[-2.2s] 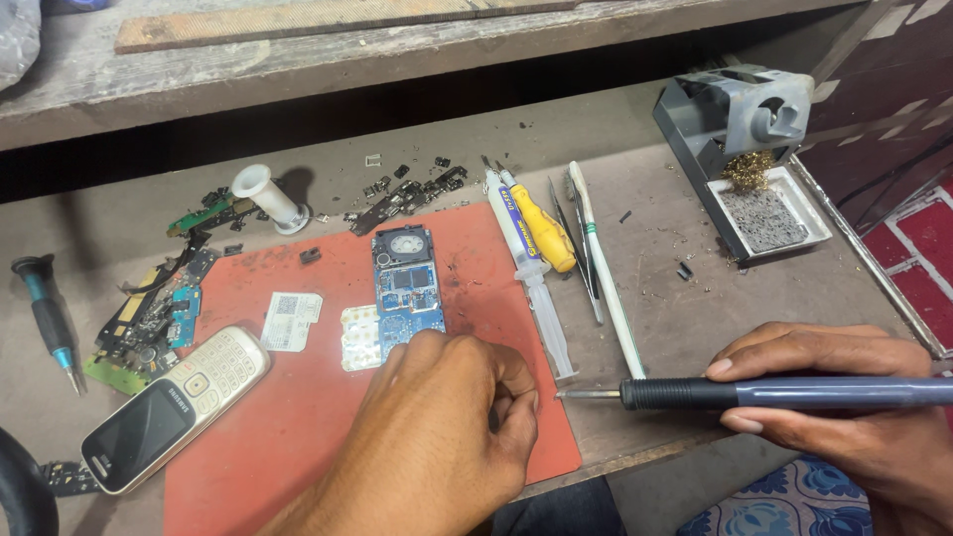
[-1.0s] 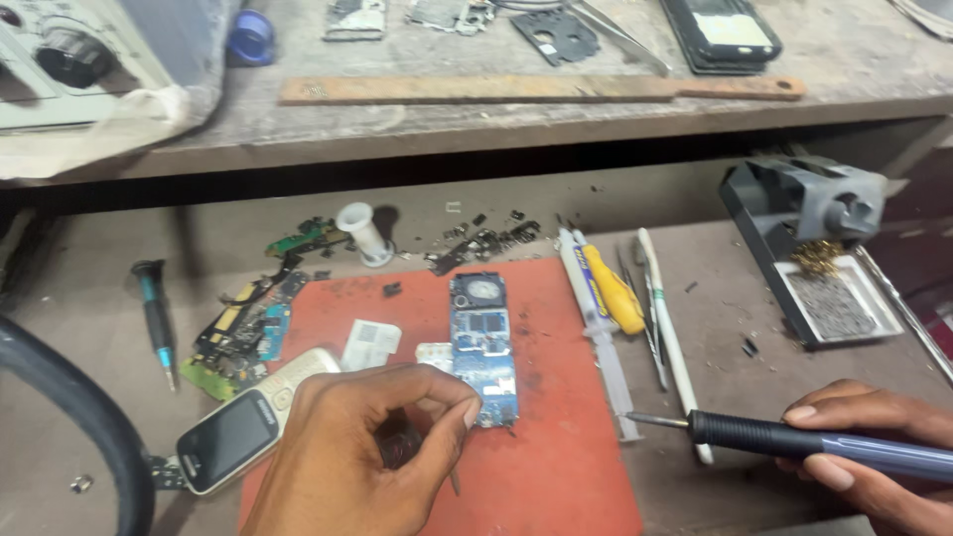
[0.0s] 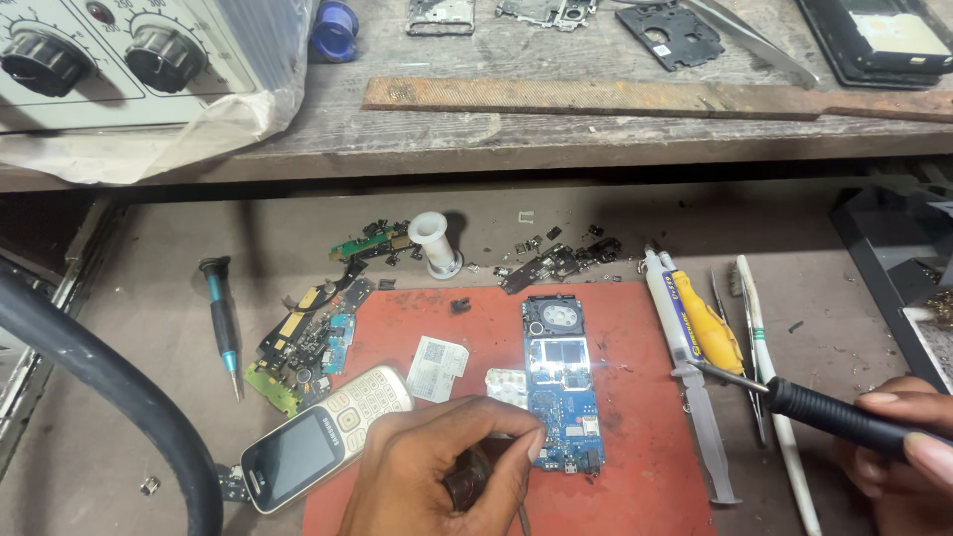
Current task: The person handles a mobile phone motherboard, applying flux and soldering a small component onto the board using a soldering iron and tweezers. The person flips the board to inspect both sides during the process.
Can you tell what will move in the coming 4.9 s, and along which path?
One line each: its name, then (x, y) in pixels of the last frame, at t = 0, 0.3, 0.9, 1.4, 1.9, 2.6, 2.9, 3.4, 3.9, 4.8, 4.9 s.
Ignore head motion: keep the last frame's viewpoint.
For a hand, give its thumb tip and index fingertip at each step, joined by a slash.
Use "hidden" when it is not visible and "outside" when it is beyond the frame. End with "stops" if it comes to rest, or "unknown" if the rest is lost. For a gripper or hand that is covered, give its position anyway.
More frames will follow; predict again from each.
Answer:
blue soldering iron with black grip: (831, 415) (823, 420) (821, 424) (817, 427) (819, 428) (817, 429) (801, 429) stops
blue phone motherboard: (560, 384) (560, 384) (560, 384) (560, 384) (560, 384) (560, 384) (560, 384) (559, 394) (559, 405) stops
left hand: (533, 441)/(533, 431) (533, 441)/(533, 434) (532, 448)/(535, 436) (541, 450)/(541, 443) (540, 460)/(544, 451) (535, 447)/(540, 438) (537, 448)/(541, 435) (539, 450)/(542, 439) (514, 431)/(515, 420) stops
right hand: (884, 447)/(868, 397) (898, 438)/(866, 398) (912, 446)/(869, 410) (906, 455)/(862, 405) (905, 449)/(865, 411) (879, 442)/(861, 416) (850, 443)/(834, 414) (809, 447)/(798, 407) (871, 433)/(814, 401) (851, 437)/(822, 413) (851, 438)/(822, 414)

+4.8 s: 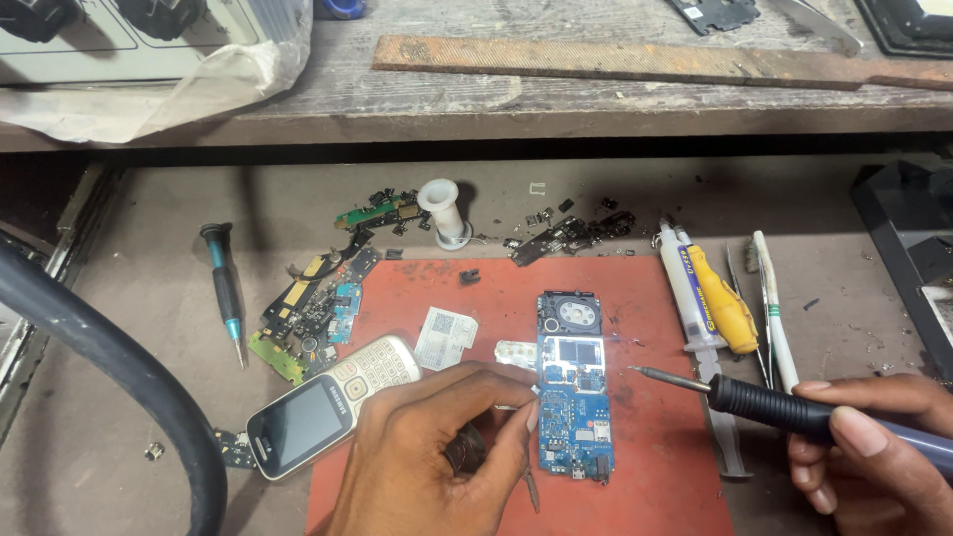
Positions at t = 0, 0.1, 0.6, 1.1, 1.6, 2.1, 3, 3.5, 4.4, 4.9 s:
blue soldering iron with black grip: (797, 414) (797, 414) (797, 413) (795, 414) (786, 431) (774, 437) (774, 446) (777, 446) (789, 452) (801, 452)
small dark spool of jumper wire: (466, 450) (465, 448) (469, 449) (476, 455) (484, 454) (489, 450) (485, 449) (486, 447) (468, 448) (455, 445)
left hand: (527, 415)/(529, 400) (526, 415)/(528, 399) (530, 414)/(528, 397) (532, 423)/(528, 410) (525, 428)/(524, 425) (524, 429)/(524, 423) (529, 423)/(519, 426) (529, 424)/(522, 426) (516, 423)/(511, 418) (508, 419)/(506, 410)
right hand: (854, 423)/(824, 399) (854, 424)/(825, 400) (852, 421)/(818, 395) (840, 423)/(824, 399) (788, 431)/(793, 407) (767, 430)/(773, 415) (743, 426)/(757, 411) (745, 424)/(759, 410) (747, 445)/(741, 421) (736, 439)/(733, 414)

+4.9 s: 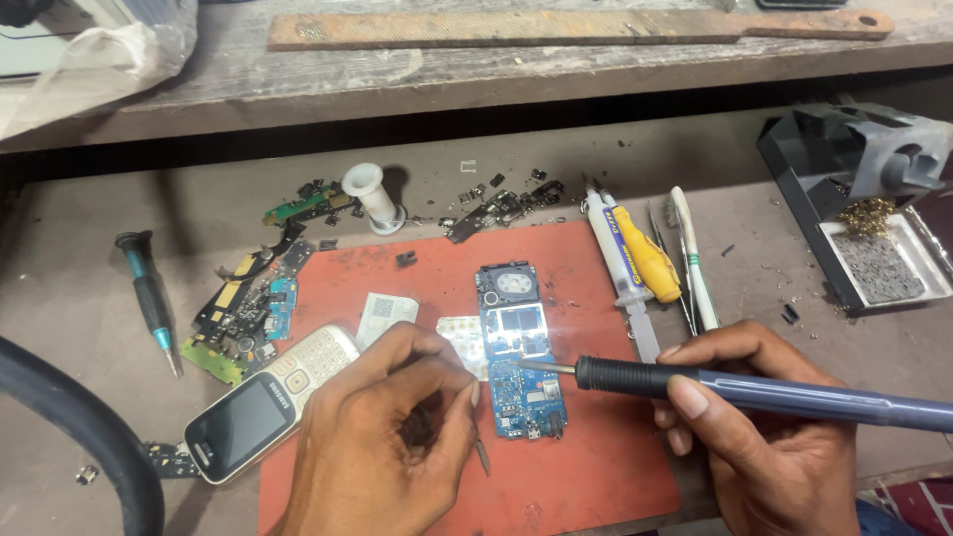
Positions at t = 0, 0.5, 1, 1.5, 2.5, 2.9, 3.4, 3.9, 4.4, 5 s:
blue soldering iron with black grip: (737, 390) (751, 386) (749, 402) (737, 415) (727, 423) stops
small dark spool of jumper wire: (417, 429) (405, 430) (409, 433) (418, 436) (426, 441) (429, 442) (430, 442) (432, 443) (436, 446) hidden
left hand: (467, 397)/(464, 389) (453, 400)/(457, 393) (459, 400)/(457, 391) (468, 403)/(461, 400) (475, 409)/(477, 395) (474, 410)/(475, 393) (477, 413)/(478, 396) (476, 411)/(478, 397) (477, 413)/(480, 402) (479, 410)/(479, 411)
right hand: (680, 387)/(677, 364) (702, 371)/(691, 364) (674, 388)/(678, 369) (674, 406)/(673, 382) (668, 419)/(679, 395) stops

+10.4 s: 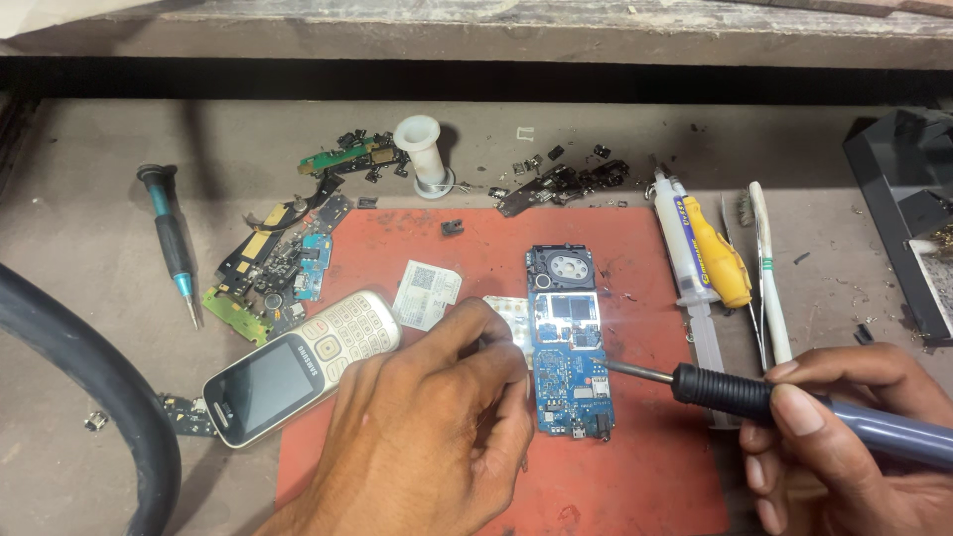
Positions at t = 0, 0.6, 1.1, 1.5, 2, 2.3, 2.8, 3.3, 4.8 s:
blue soldering iron with black grip: (782, 405) (759, 403) stops
right hand: (787, 391)/(790, 389) (741, 386)/(738, 389) (743, 386)/(744, 387) (742, 387)/(744, 386) (758, 384)/(748, 387) (757, 387)/(746, 388) (757, 387)/(751, 384) (765, 384)/(756, 384) (760, 380)/(742, 385)

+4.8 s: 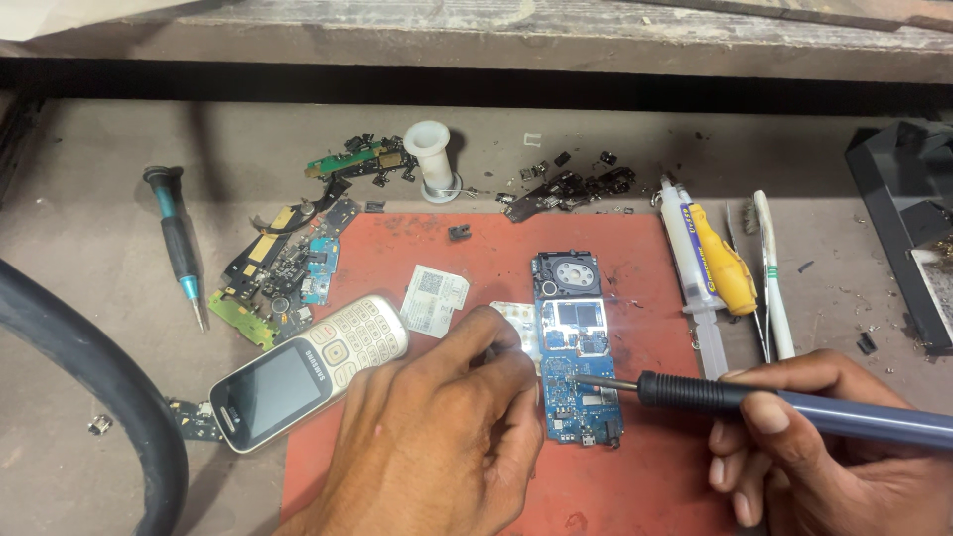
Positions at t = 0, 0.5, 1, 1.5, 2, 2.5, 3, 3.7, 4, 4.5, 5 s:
blue soldering iron with black grip: (764, 405) (774, 399) (777, 383) (777, 379) (767, 390) stops
right hand: (761, 386)/(743, 391) (767, 381)/(757, 362) (730, 380)/(733, 349) (737, 363)/(727, 369) (716, 374)/(711, 375) (709, 377)/(705, 381) (724, 374)/(717, 378) (710, 377)/(704, 375) (712, 376)/(706, 374) (721, 374)/(713, 376) (723, 374)/(713, 376)

